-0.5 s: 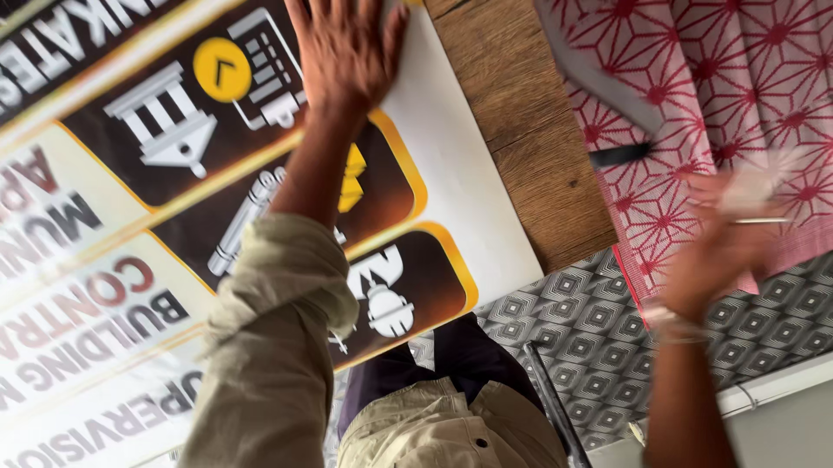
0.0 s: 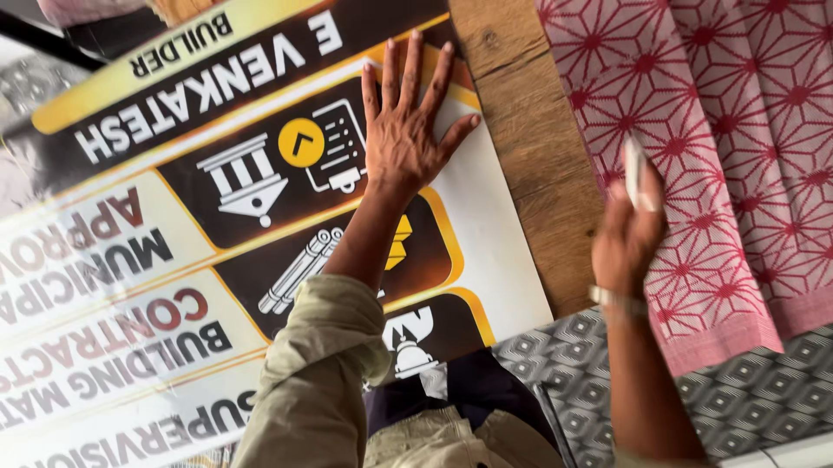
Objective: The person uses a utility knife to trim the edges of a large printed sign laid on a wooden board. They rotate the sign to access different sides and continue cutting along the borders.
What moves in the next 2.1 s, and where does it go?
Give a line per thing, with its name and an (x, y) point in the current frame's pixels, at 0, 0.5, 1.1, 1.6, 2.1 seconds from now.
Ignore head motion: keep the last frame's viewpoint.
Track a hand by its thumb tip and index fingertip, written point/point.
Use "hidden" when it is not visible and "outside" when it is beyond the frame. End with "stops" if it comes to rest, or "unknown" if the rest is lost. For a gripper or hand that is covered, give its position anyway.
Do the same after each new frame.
large printed sign: (221, 241) (266, 228) (231, 233) (234, 220) (232, 243)
small flat whitish blade: (634, 169) (581, 290) (611, 86) (579, 186) (569, 236)
left hand: (479, 115)/(445, 43) (469, 112)/(444, 46) stops
right hand: (617, 187)/(628, 160) (581, 297)/(591, 263) (587, 111)/(615, 51) (584, 195)/(614, 144) (579, 247)/(590, 206)

